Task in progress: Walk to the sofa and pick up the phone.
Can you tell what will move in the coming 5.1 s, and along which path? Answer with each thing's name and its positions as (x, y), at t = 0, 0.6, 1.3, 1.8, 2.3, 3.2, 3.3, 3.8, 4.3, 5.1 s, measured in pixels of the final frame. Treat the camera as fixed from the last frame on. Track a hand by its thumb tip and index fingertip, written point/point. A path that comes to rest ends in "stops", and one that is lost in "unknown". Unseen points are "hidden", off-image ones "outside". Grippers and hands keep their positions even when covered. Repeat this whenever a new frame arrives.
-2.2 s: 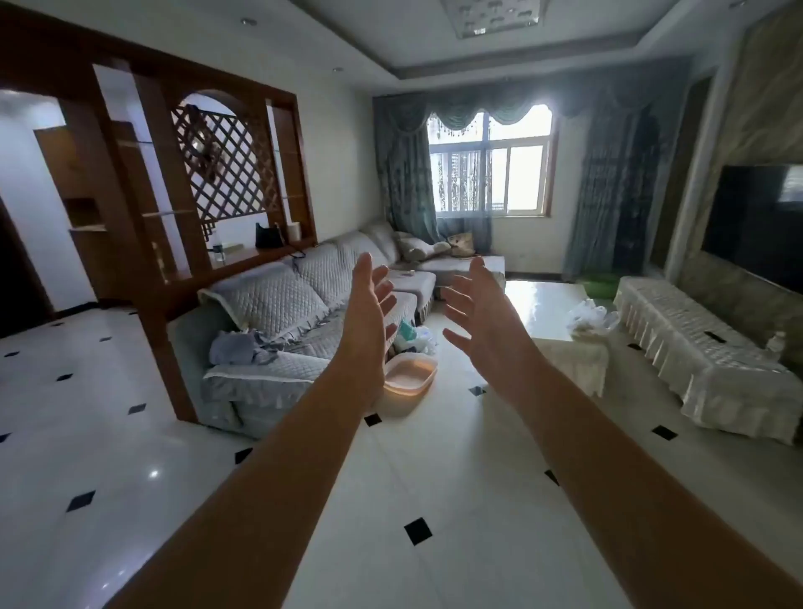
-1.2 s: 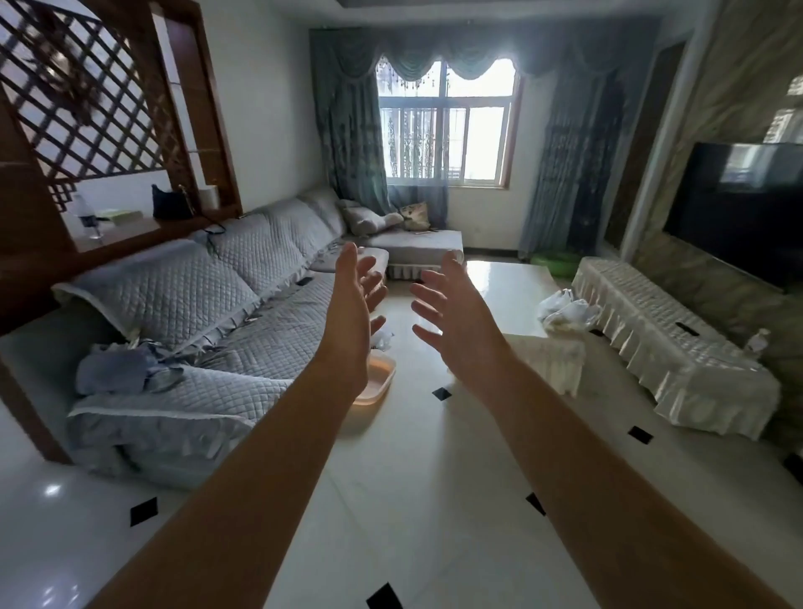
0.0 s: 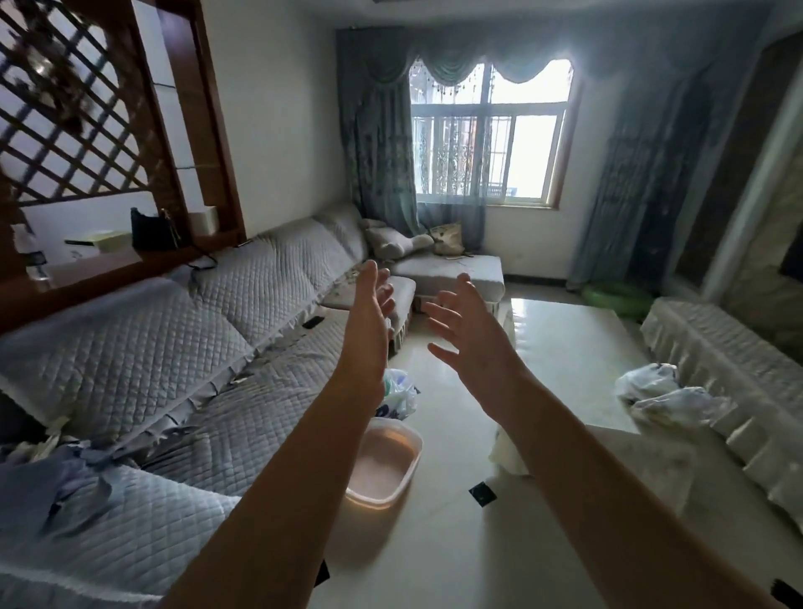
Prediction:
left hand: (372, 263)/(389, 268) (420, 225)/(429, 231) (422, 213)/(422, 219) (431, 203)/(436, 208) (428, 200)/(431, 204) (408, 194)/(410, 198) (405, 193)/(407, 196) (379, 194)/(377, 199) (370, 203)/(367, 208) (348, 201)/(344, 207)
right hand: (452, 278)/(429, 290) (477, 233)/(461, 242) (473, 216)/(460, 224) (463, 202)/(455, 210) (456, 200)/(448, 207) (428, 191)/(423, 197) (424, 190)/(420, 196) (394, 192)/(388, 199) (378, 199)/(370, 209) (355, 199)/(349, 207)

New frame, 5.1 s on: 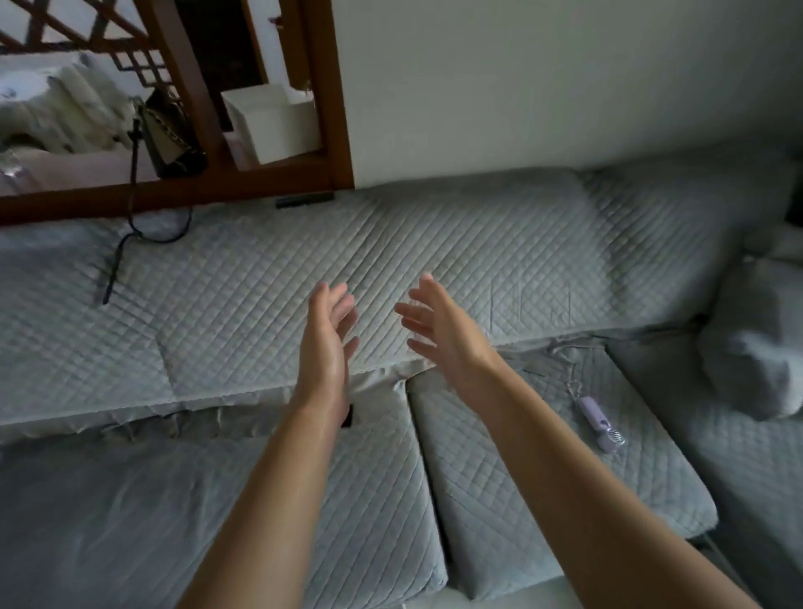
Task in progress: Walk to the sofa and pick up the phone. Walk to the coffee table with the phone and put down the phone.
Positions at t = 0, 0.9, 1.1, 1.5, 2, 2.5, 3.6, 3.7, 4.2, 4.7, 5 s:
black smartphone: (348, 416) (348, 416) (348, 416) (348, 416) (348, 416) (326, 419) (332, 408) (333, 392) (311, 328) (327, 292) (356, 252)
left hand: (324, 285)/(351, 282) (265, 296)/(285, 298) (281, 335)/(294, 339) (301, 393)/(313, 396) (339, 409)/(329, 406) (335, 422)/(338, 402) (333, 391)/(327, 400) (330, 376)/(330, 385) (294, 307)/(307, 318) (297, 262)/(327, 269) (326, 217)/(366, 229)
right hand: (420, 276)/(404, 286) (330, 292)/(322, 304) (331, 323)/(325, 334) (342, 381)/(340, 389) (354, 388)/(350, 395) (366, 379)/(359, 385) (357, 361)/(350, 366) (355, 349)/(347, 356) (341, 280)/(324, 292) (405, 220)/(367, 230) (447, 189)/(406, 198)

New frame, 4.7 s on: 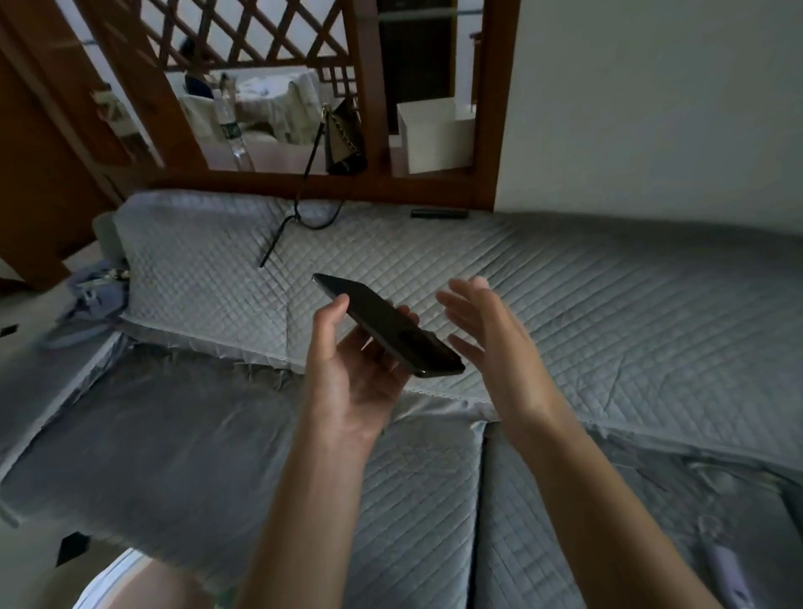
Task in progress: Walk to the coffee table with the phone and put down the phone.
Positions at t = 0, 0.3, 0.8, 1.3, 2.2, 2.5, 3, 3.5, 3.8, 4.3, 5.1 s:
black smartphone: (389, 326) (416, 297) (366, 264) (747, 561) hidden hidden hidden hidden hidden hidden hidden
left hand: (354, 295)/(395, 305) (386, 261)/(433, 279) (396, 239)/(446, 271) (724, 397)/(755, 453) unknown
right hand: (477, 282)/(444, 276) (528, 263)/(492, 254) (566, 273)/(546, 272) outside unknown

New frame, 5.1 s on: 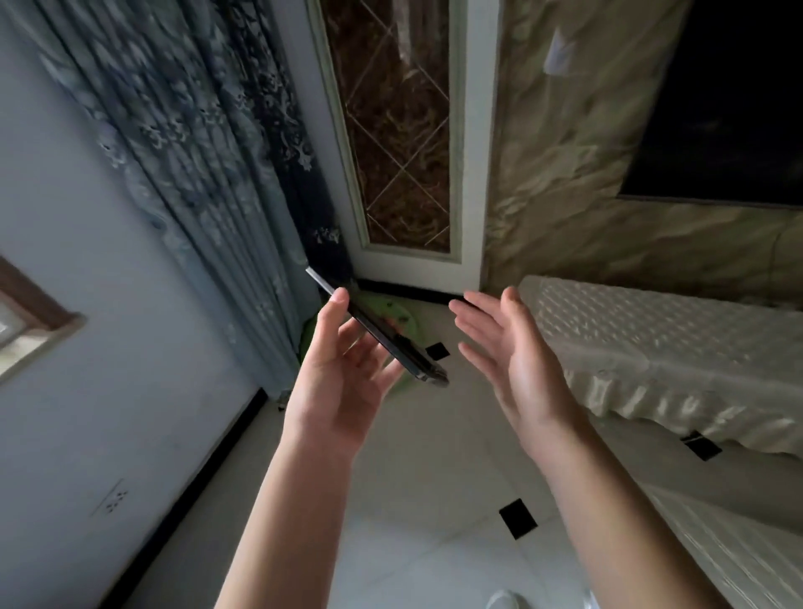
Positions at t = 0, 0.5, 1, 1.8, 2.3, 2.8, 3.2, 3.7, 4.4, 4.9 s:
black smartphone: (378, 328) (402, 223) (522, 163) (776, 192) outside outside outside outside outside outside
left hand: (351, 291)/(390, 309) (388, 189)/(415, 212) (518, 129)/(532, 157) (800, 146)/(796, 190) outside outside outside outside outside outside
right hand: (505, 291)/(462, 287) (547, 184)/(511, 189) (642, 139)/(634, 148) outside outside outside outside outside outside outside

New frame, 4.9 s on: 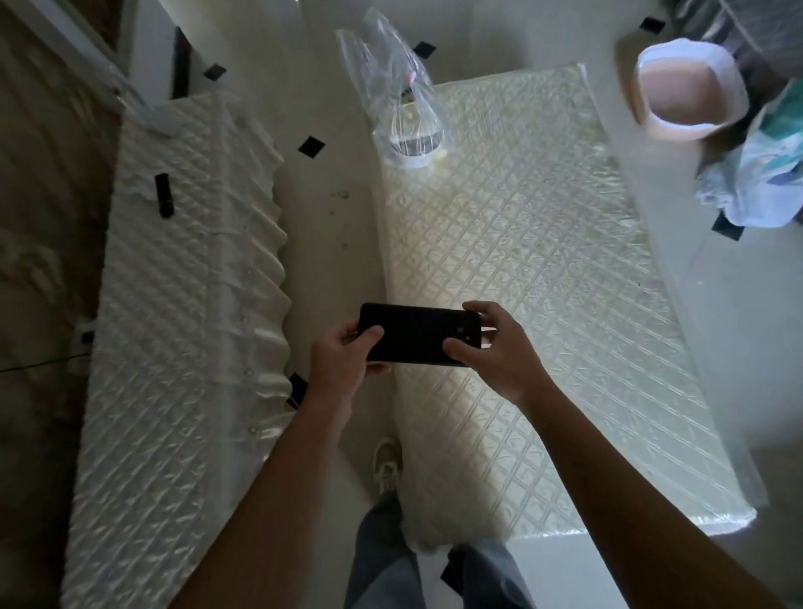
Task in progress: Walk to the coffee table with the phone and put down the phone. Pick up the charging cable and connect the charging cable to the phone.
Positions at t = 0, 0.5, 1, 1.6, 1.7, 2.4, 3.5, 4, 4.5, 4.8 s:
left hand: (378, 327)/(376, 324) (390, 344)/(390, 339) (394, 351)/(396, 353) (396, 349)/(397, 345) (395, 351)/(401, 347) (376, 327)/(385, 327) (97, 519)/(131, 493) (84, 515)/(119, 493) (143, 441)/(180, 430) (165, 404)/(200, 397)
right hand: (446, 340)/(463, 303) (451, 331)/(458, 325) (443, 329)/(450, 320) (441, 342)/(446, 336) (440, 342)/(447, 332) (415, 322)/(418, 314) (159, 458)/(152, 459) (130, 451)/(141, 440) (182, 414)/(174, 420) (210, 401)/(202, 410)

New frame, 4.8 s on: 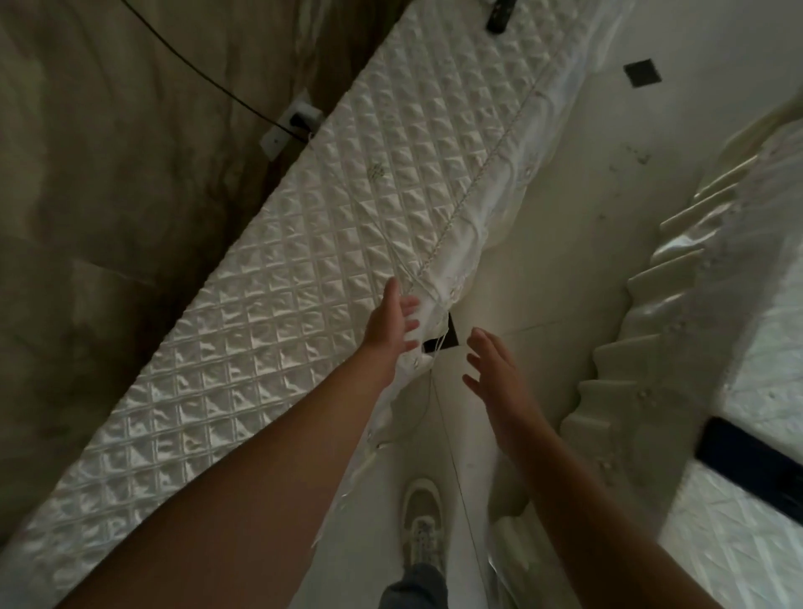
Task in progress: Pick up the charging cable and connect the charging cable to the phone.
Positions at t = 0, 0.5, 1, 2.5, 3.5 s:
white charging cable: (440, 335) (440, 335) (440, 335) (487, 314) (519, 336)
left hand: (392, 278)/(424, 299) (404, 248)/(432, 269) (414, 244)/(437, 262) (462, 269)/(490, 286) (635, 434)/(642, 447)
right hand: (471, 330)/(458, 336) (507, 334)/(494, 330) (520, 335)/(505, 331) (510, 379)/(523, 355) (720, 430)/(700, 417)

